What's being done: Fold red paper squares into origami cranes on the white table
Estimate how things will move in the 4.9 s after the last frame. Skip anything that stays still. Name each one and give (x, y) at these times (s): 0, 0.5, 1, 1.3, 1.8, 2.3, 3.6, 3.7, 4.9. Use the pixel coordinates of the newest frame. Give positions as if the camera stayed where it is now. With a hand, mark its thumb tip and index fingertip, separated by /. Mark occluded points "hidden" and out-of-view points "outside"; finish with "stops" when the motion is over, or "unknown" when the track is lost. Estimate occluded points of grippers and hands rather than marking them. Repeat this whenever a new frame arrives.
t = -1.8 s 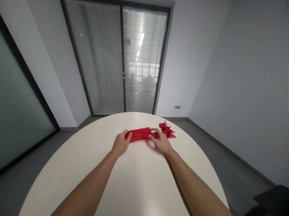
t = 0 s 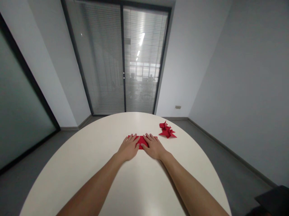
red origami paper sheet: (142, 142) (141, 142) (142, 142) (142, 142) (141, 140) (141, 140) (137, 137) (138, 137) (141, 138)
left hand: (138, 144)/(140, 138) (132, 140)/(129, 135) (141, 145)/(144, 139) (141, 145)/(143, 139) (140, 145)/(139, 137) (142, 147)/(143, 140) (138, 142)/(139, 145) (137, 141)/(137, 145) (136, 140)/(139, 130)
right hand: (142, 144)/(144, 136) (141, 145)/(144, 135) (141, 145)/(143, 135) (143, 144)/(144, 135) (146, 140)/(150, 132) (147, 140)/(149, 131) (155, 134)/(151, 132) (154, 135)/(150, 132) (145, 141)/(143, 132)

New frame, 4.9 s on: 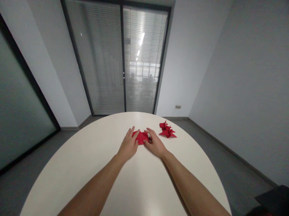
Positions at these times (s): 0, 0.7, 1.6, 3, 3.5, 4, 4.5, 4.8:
left hand: (136, 140)/(139, 130) (139, 141)/(142, 134) (140, 144)/(141, 139) (139, 142)/(139, 141) (138, 143)/(140, 137) (134, 142)/(134, 135) (136, 142)/(138, 136) (136, 141)/(136, 136)
right hand: (146, 141)/(144, 131) (145, 141)/(142, 138) (144, 142)/(143, 136) (143, 144)/(144, 135) (141, 147)/(142, 136) (147, 140)/(146, 135) (143, 143)/(142, 138) (139, 148)/(142, 137)

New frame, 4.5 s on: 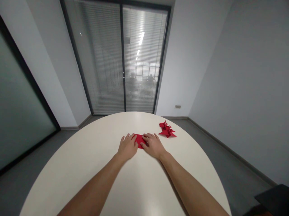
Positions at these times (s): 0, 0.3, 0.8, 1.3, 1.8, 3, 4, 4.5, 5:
red origami paper sheet: (140, 141) (140, 141) (139, 138) (139, 137) (138, 142) (143, 149) (142, 151) (140, 152) (139, 152)
left hand: (136, 142)/(137, 136) (135, 141)/(136, 136) (137, 140)/(135, 134) (135, 140)/(137, 136) (135, 136)/(137, 135) (131, 136)/(135, 131) (129, 135)/(135, 135) (133, 134)/(135, 134) (133, 134)/(134, 130)
right hand: (142, 143)/(141, 138) (138, 148)/(141, 136) (140, 142)/(141, 142) (143, 138)/(144, 143) (145, 140)/(144, 142) (143, 141)/(143, 137) (148, 146)/(142, 142) (143, 146)/(141, 144) (143, 144)/(141, 139)

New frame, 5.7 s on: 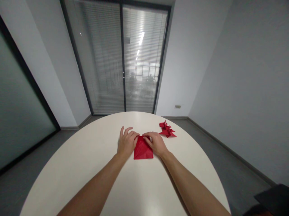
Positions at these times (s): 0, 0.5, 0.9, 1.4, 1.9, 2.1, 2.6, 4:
red origami paper sheet: (143, 148) (143, 141) (141, 141) (141, 132) (139, 140) stops
left hand: (137, 136)/(140, 136) (135, 135)/(138, 135) (133, 135)/(138, 134) (132, 134)/(135, 133) (130, 139)/(135, 140) (130, 140)/(135, 141) (138, 143)/(139, 137) (137, 144)/(139, 137)
right hand: (145, 137)/(142, 137) (148, 135)/(144, 134) (145, 137)/(141, 134) (148, 134)/(144, 131) (147, 143)/(140, 142) (146, 145)/(138, 144) stops

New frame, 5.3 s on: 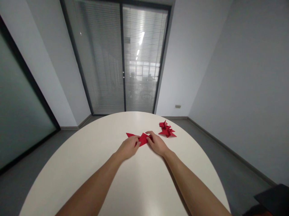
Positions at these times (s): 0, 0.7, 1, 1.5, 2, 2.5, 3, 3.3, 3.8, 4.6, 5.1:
red origami paper sheet: (140, 139) (138, 140) (139, 140) (137, 140) (138, 139) (137, 138) (140, 141) (141, 142) (143, 146) (143, 146) (142, 142)
left hand: (139, 141)/(141, 144) (139, 141)/(141, 137) (138, 142)/(138, 136) (135, 140)/(130, 134) (139, 142)/(138, 136) (133, 139)/(134, 137) (136, 140)/(138, 141) (139, 143)/(141, 137) (144, 149)/(146, 141) (141, 146)/(144, 143) (143, 146)/(143, 138)
right hand: (148, 138)/(146, 133) (142, 144)/(137, 138) (141, 145)/(141, 136) (141, 145)/(141, 136) (141, 144)/(141, 136) (144, 143)/(142, 142) (144, 146)/(143, 148) (146, 145)/(142, 146) (145, 144)/(143, 136) (145, 141)/(147, 135) (145, 142)/(146, 136)

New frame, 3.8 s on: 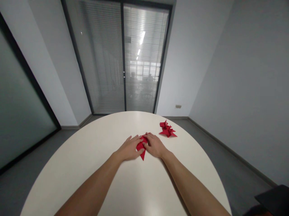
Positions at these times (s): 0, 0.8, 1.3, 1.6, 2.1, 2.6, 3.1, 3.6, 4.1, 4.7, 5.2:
red origami paper sheet: (142, 146) (142, 145) (142, 142) (142, 141) (142, 141) (142, 140) (143, 139) (143, 139) (143, 141) (142, 139) (141, 143)
left hand: (143, 149)/(145, 141) (140, 146)/(144, 143) (143, 146)/(143, 138) (141, 143)/(143, 139) (142, 144)/(144, 139) (140, 142)/(141, 140) (139, 140)/(140, 140) (139, 144)/(143, 136) (136, 138)/(140, 133) (135, 136)/(139, 129) (133, 138)/(138, 130)
right hand: (144, 144)/(143, 136) (145, 141)/(147, 135) (145, 142)/(146, 136) (145, 142)/(145, 138) (146, 138)/(147, 139) (145, 139)/(147, 140) (146, 140)/(147, 131) (149, 138)/(146, 134) (149, 139)/(147, 135) (146, 138)/(151, 123) (148, 142)/(141, 134)

